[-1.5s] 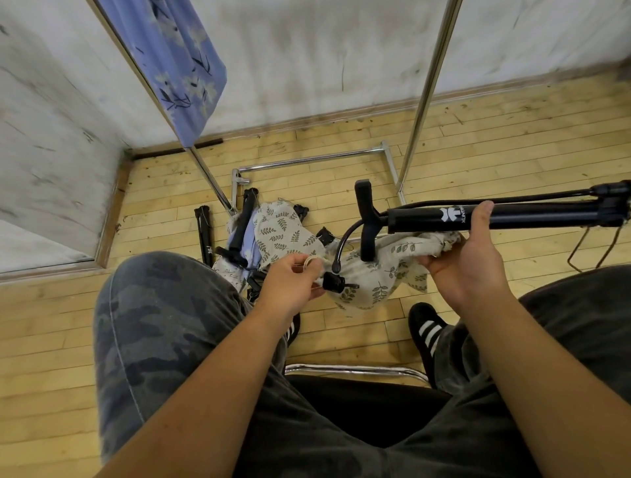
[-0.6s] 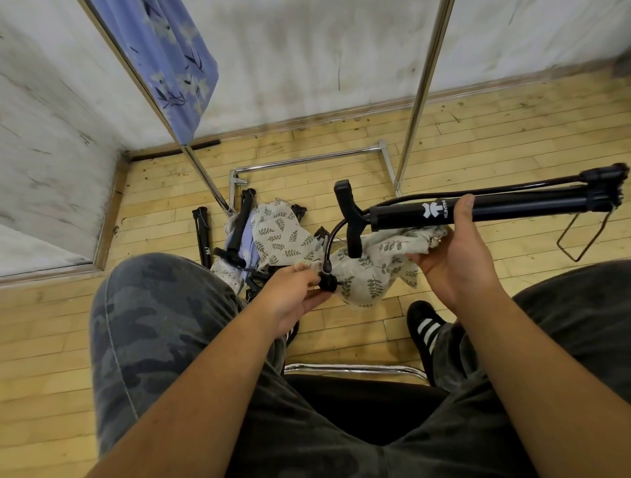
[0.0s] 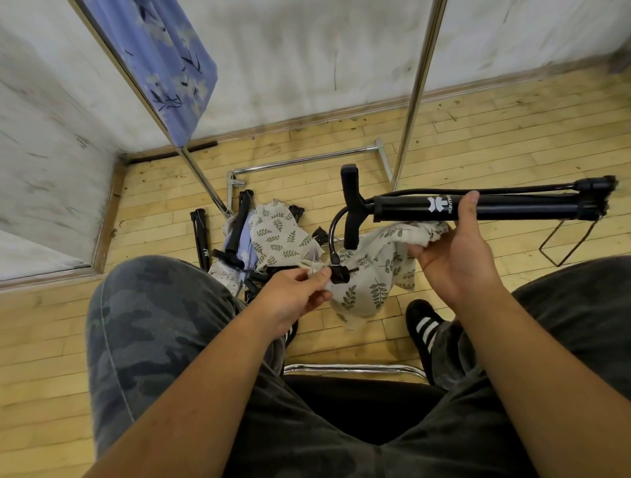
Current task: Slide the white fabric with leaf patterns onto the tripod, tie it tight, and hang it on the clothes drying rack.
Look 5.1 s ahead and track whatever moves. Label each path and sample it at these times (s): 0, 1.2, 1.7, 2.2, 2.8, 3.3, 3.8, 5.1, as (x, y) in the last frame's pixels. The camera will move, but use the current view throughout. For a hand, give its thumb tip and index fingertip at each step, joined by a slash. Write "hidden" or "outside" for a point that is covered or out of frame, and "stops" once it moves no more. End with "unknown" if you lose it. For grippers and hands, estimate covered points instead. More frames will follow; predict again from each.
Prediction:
black hand pump: (481, 207) (481, 208) (471, 203) (466, 207) (453, 209) (453, 210) (451, 210) (438, 209)
white leaf-print drawstring bag: (373, 270) (375, 268) (371, 267) (372, 269) (362, 274) (361, 270) (358, 270) (352, 281)
left hand: (329, 272)/(332, 279) (341, 284)/(341, 276) (322, 288)/(328, 281) (335, 283)/(330, 274) (324, 271)/(317, 266) (311, 261)/(302, 258) (309, 265)/(308, 257) (299, 249)/(300, 240)
right hand: (465, 195)/(428, 203) (466, 195)/(429, 202) (450, 195)/(420, 202) (430, 200)/(412, 207) (426, 202)/(399, 210) (424, 203)/(403, 209) (421, 202)/(403, 210) (398, 218)/(393, 222)

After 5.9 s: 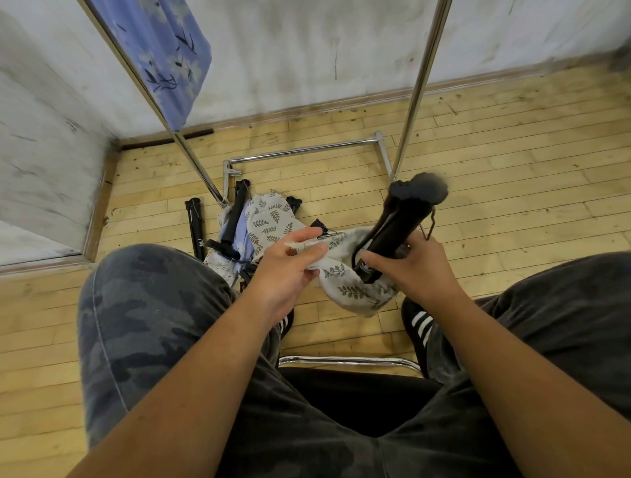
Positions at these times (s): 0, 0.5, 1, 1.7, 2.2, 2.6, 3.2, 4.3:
black hand pump: (394, 229) (354, 248) (346, 276) (335, 278) (337, 263) (330, 254) (328, 285) (333, 291)
white leaf-print drawstring bag: (345, 276) (358, 314) (359, 308) (357, 301) (355, 294) (352, 286) (353, 299) (351, 308)
left hand: (327, 248)/(326, 232) (363, 279)/(327, 280) (343, 289)/(345, 281) (315, 289)/(333, 256) (301, 265)/(316, 251) (280, 265)/(294, 245) (327, 278)/(319, 262) (328, 284)/(316, 286)
right hand: (363, 254)/(375, 237) (345, 276)/(351, 273) (388, 247)/(374, 243) (383, 254)/(374, 245) (394, 255)/(383, 253) (396, 251)/(385, 245) (382, 260)/(375, 245) (366, 263)/(357, 257)

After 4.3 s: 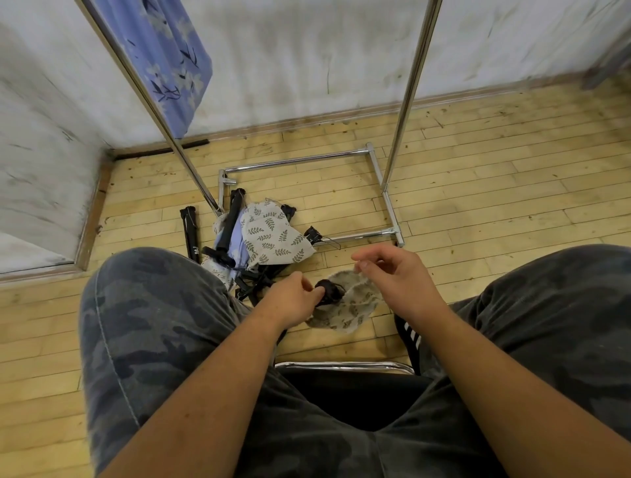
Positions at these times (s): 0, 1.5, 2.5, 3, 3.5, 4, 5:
black hand pump: (329, 293) (329, 302) (342, 316) (349, 304) (349, 311) (344, 324) (334, 280)
white leaf-print drawstring bag: (347, 307) (330, 323) (344, 334) (341, 328) (344, 339) (364, 343) (337, 305)
left hand: (325, 285)/(312, 288) (329, 267)/(332, 251) (354, 282)/(361, 254) (347, 274)/(355, 261) (335, 302)/(335, 315) (355, 285)/(353, 311) (328, 243)/(335, 255)
right hand: (361, 263)/(352, 257) (355, 268)/(349, 256) (331, 294)/(320, 284) (348, 288)/(337, 282) (348, 293)/(339, 292) (339, 302)/(331, 299) (348, 254)/(340, 267)

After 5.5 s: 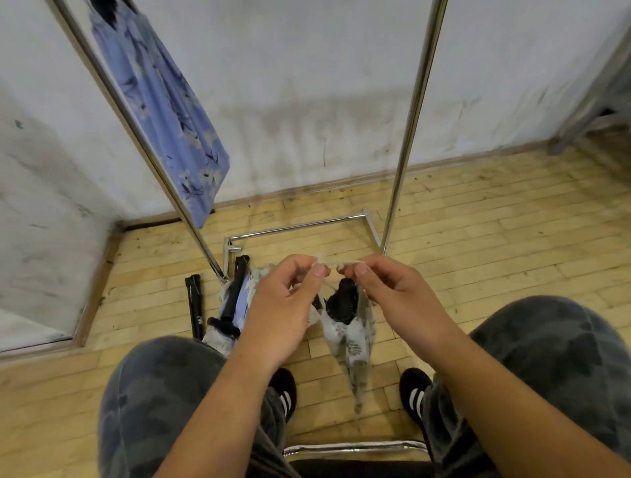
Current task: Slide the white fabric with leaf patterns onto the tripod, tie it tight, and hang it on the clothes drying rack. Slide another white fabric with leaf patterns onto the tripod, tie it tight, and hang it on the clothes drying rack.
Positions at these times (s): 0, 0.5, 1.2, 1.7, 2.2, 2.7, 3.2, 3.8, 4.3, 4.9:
black hand pump: (343, 306) (292, 178) outside outside (164, 4) stops
white leaf-print drawstring bag: (350, 343) (300, 253) (176, 62) (187, 73) (210, 121) stops
white leaf-print drawstring bag: (259, 286) (259, 286) (259, 286) (259, 286) (259, 286) (259, 286) (259, 286) (259, 286) (284, 290) (284, 281)
left hand: (320, 262)/(329, 267) (246, 100)/(262, 114) outside outside (162, 57)/(166, 51) (236, 195)/(239, 196) (280, 257)/(281, 257) (273, 316)/(255, 321) (274, 315)/(258, 321) (263, 308)/(263, 309)
right hand: (359, 263)/(343, 271) (304, 103)/(287, 123) outside outside (213, 84)/(209, 85) (275, 202)/(273, 203) (351, 280)/(351, 281) (370, 366)/(370, 357) (362, 363)/(362, 362) (358, 325)/(359, 324)

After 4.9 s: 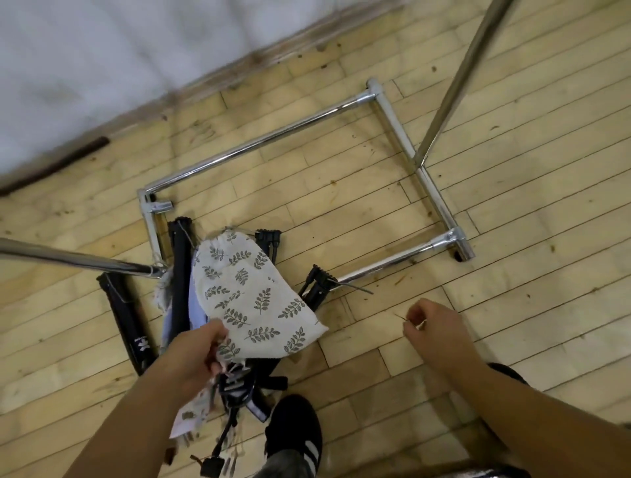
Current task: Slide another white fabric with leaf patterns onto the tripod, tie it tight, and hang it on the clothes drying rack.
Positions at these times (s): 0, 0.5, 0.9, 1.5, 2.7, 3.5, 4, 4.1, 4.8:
white leaf-print drawstring bag: (251, 299) (278, 382) hidden hidden outside hidden outside outside outside
left hand: (229, 338)/(230, 339) (212, 342)/(209, 336) unknown
right hand: (403, 324)/(406, 323) (455, 317)/(443, 303) outside unknown

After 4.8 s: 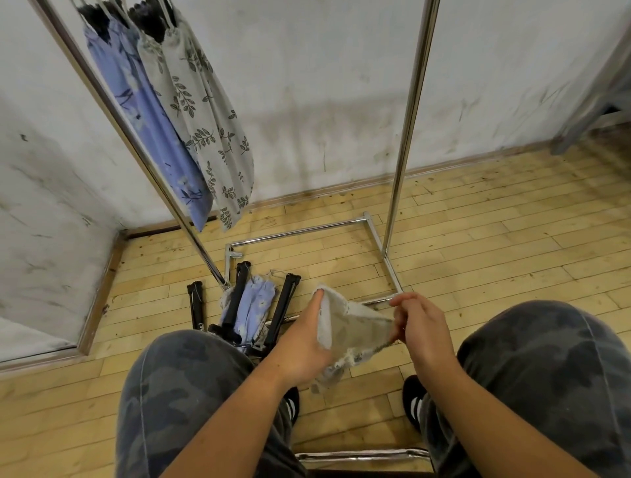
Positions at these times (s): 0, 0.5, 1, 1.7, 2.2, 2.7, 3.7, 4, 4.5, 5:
white leaf-print drawstring bag: (350, 335) (345, 338) (349, 341) (320, 364) (310, 344) (304, 328) (315, 332) (321, 332) (335, 361) (352, 395)
black hand pump: (279, 312) (279, 312) (279, 312) (279, 312) (277, 307) (279, 309) (285, 315) (291, 297) (303, 274) (367, 321)
left hand: (336, 348)/(321, 284) (340, 351)/(329, 284) (338, 357)/(333, 290) (291, 347)/(296, 342) (281, 347)/(273, 340) (274, 342)/(271, 335) (275, 346)/(272, 343) (277, 330)/(272, 319) (284, 324)/(282, 306) (320, 377)/(319, 350)
right hand: (407, 307)/(388, 307) (364, 347)/(350, 307) (380, 343)/(382, 330) (342, 328)/(336, 345) (330, 330)/(321, 344) (331, 322)/(320, 325) (334, 321)/(326, 329) (340, 319)/(333, 318) (330, 328)/(335, 312) (337, 324)/(340, 330)

